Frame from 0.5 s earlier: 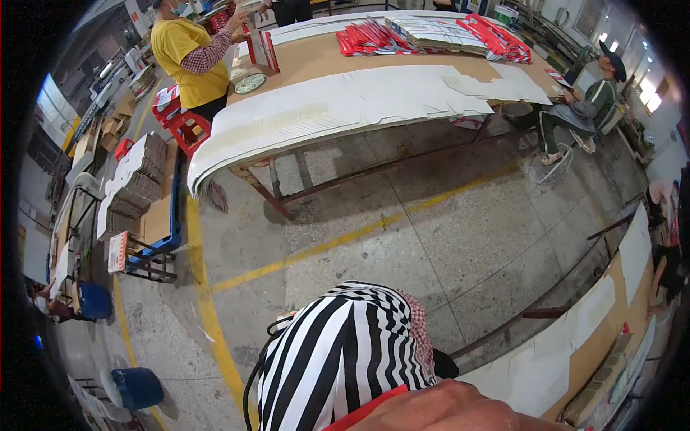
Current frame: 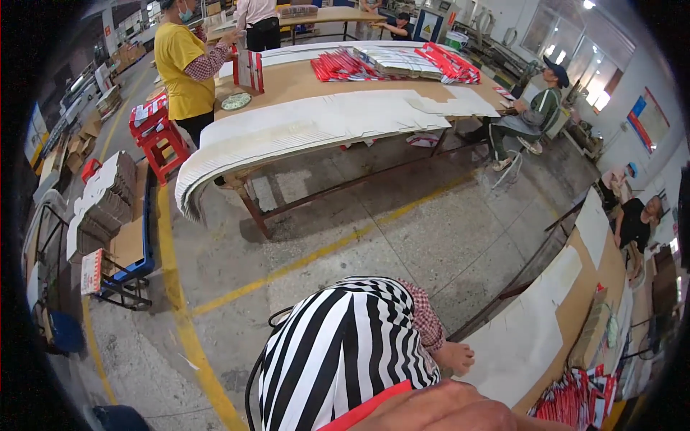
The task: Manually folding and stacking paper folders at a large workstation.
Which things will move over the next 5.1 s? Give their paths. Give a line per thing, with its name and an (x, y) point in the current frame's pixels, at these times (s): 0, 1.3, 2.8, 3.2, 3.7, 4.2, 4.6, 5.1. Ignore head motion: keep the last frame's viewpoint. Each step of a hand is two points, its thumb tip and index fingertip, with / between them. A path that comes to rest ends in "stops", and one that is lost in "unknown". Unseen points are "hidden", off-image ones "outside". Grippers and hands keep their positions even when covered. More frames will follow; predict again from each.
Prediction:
left hand: (447, 370)/(461, 370) (460, 344)/(469, 354) (370, 427)/outside (416, 404)/(424, 409) (366, 403)/(384, 430) (395, 399)/(403, 412) (428, 415)/(433, 415) (413, 368)/(413, 389)
right hand: (556, 295)/(562, 292) outside outside outside outside outside outside (388, 411)/(408, 416)

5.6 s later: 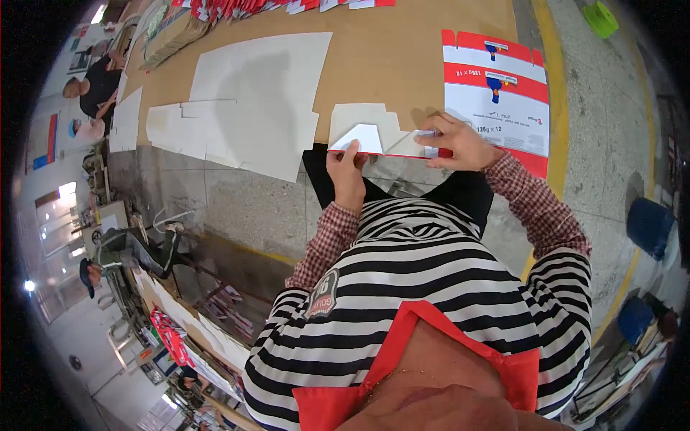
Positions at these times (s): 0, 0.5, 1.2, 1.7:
red and white printed cardboard folder: (483, 108) (492, 107) (492, 103) (441, 86)
left hand: (356, 142)/(347, 140) (435, 161)/(430, 94) (434, 125)/(444, 99) (372, 129)/(346, 99)
right hand: (429, 165)/(422, 141) (470, 158)/(467, 118) (521, 154)/(532, 138) (517, 100)/(512, 73)

